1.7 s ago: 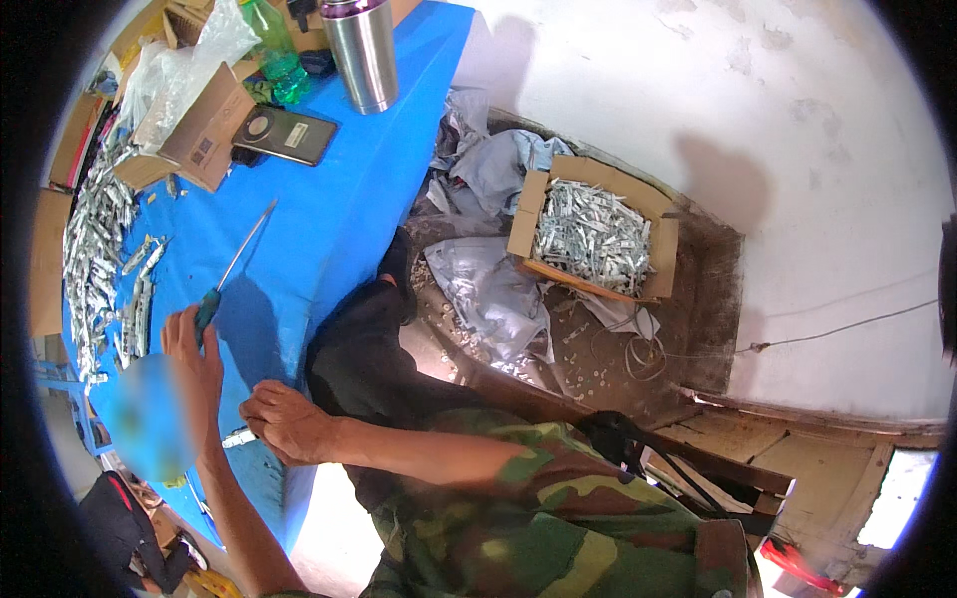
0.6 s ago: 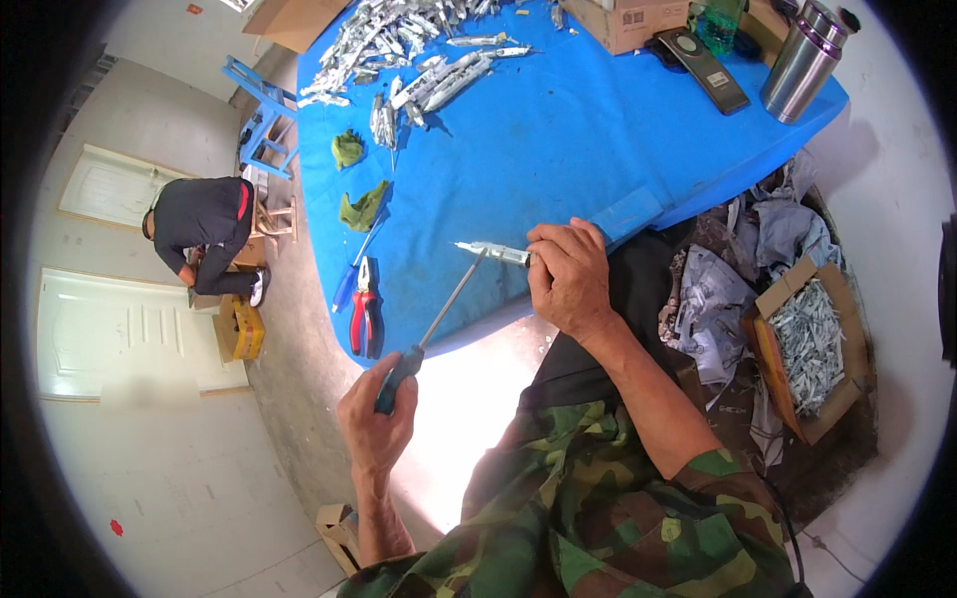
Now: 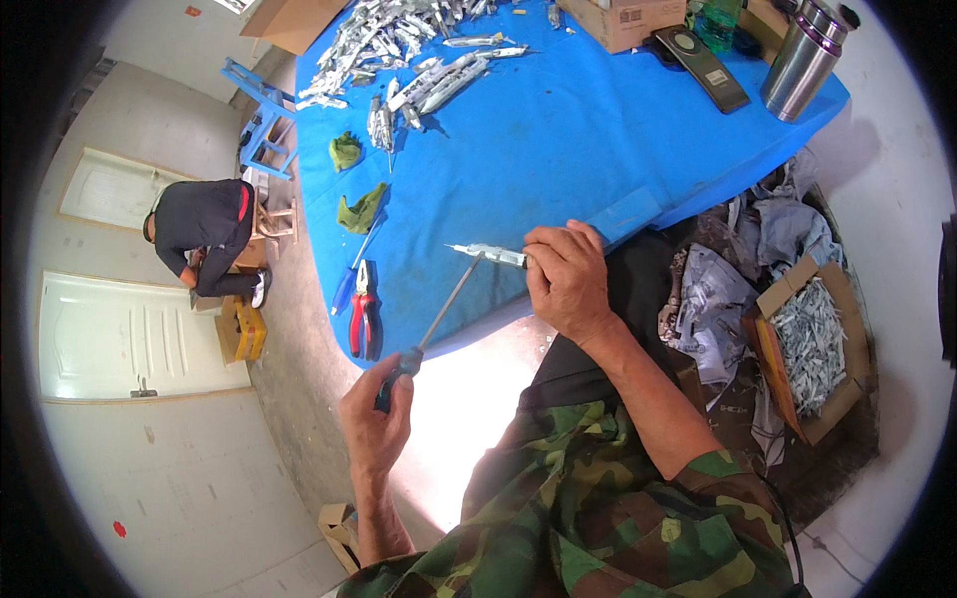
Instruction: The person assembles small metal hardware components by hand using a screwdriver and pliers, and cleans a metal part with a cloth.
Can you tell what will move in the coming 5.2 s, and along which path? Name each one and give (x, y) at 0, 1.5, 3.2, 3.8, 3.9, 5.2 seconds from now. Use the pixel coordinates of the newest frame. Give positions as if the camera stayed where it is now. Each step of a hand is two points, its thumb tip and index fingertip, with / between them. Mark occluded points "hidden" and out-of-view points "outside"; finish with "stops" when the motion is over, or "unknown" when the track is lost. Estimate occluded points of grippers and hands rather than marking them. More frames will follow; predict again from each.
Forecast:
long screwdriver with teal handle: (423, 341) (415, 351) (452, 304) (476, 296) (477, 296) (442, 346)
small silver metal hardware part: (501, 256) (501, 259) (530, 302) (504, 309) (505, 309) (532, 274)
left hand: (404, 378)/(397, 358) (391, 384)/(386, 366) (454, 357)/(437, 333) (495, 344)/(485, 328) (496, 345)/(486, 329) (428, 380)/(418, 356)
right hand: (536, 256)/(533, 254) (521, 272)/(526, 255) (542, 296)/(539, 266) (508, 333)/(500, 315) (507, 335)/(498, 318) (532, 295)/(535, 317)

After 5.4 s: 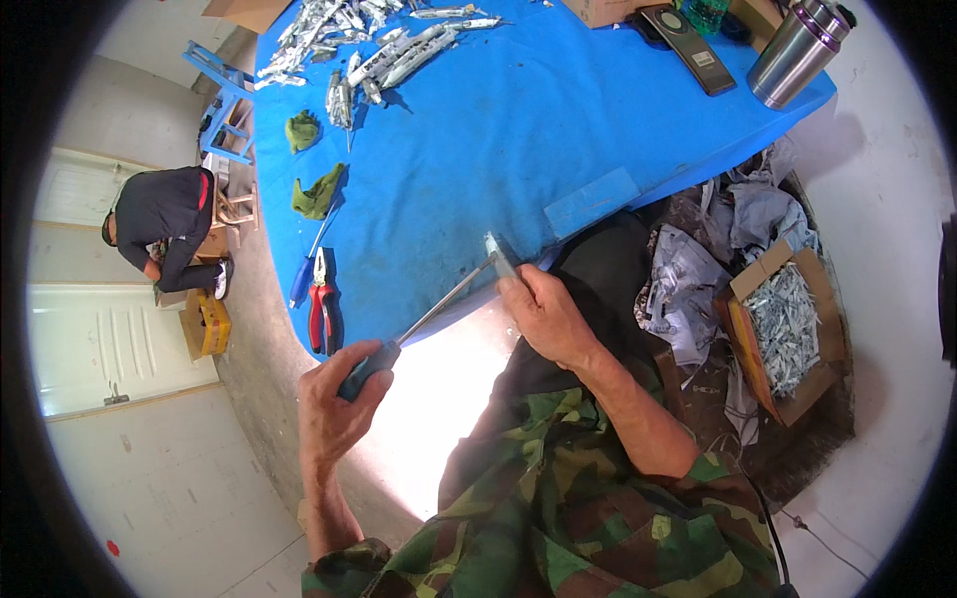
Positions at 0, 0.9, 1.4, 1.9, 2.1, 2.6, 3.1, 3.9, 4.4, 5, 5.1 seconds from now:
long screwdriver with teal handle: (404, 335) (405, 337) (400, 337) (404, 340) (401, 342) (405, 348) (413, 350) stops
left hand: (387, 374)/(379, 347) (392, 353)/(392, 354) (390, 367)/(382, 350) (394, 369)/(384, 347) (394, 370)/(381, 349) (403, 376)/(383, 355) (411, 377)/(391, 359) (412, 385)/(392, 349) (404, 392)/(405, 362) (398, 389)/(399, 360) (398, 390)/(397, 358)

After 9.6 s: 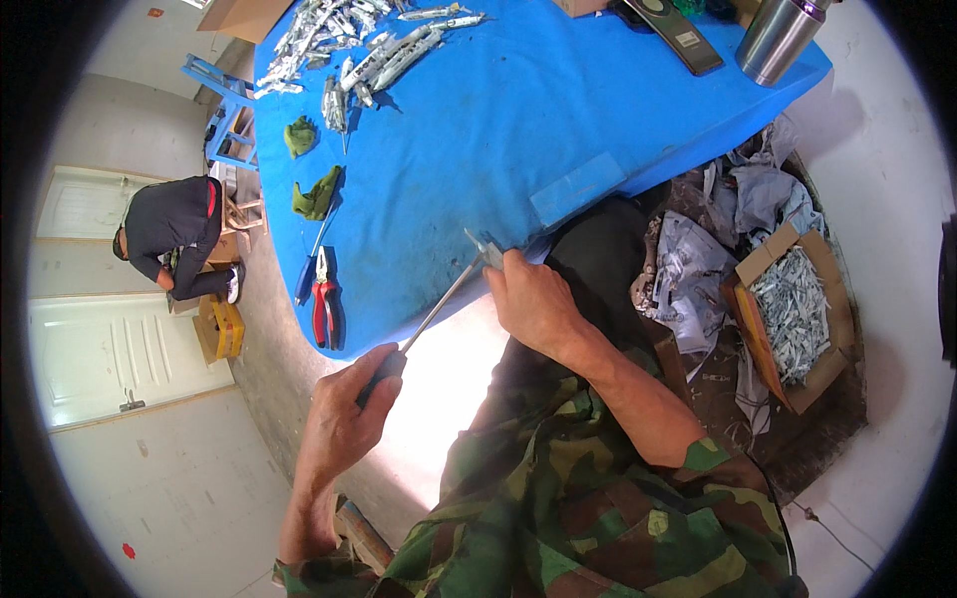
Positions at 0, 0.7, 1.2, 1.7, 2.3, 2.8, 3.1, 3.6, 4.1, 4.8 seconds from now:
left hand: (394, 383)/(390, 350) (396, 387)/(391, 349) (394, 379)/(393, 350) (400, 373)/(393, 344) (404, 353)/(405, 347) (400, 364)/(389, 343) (392, 357)/(390, 341) (393, 345)/(391, 340) (391, 357)/(384, 336) (389, 358)/(378, 340)

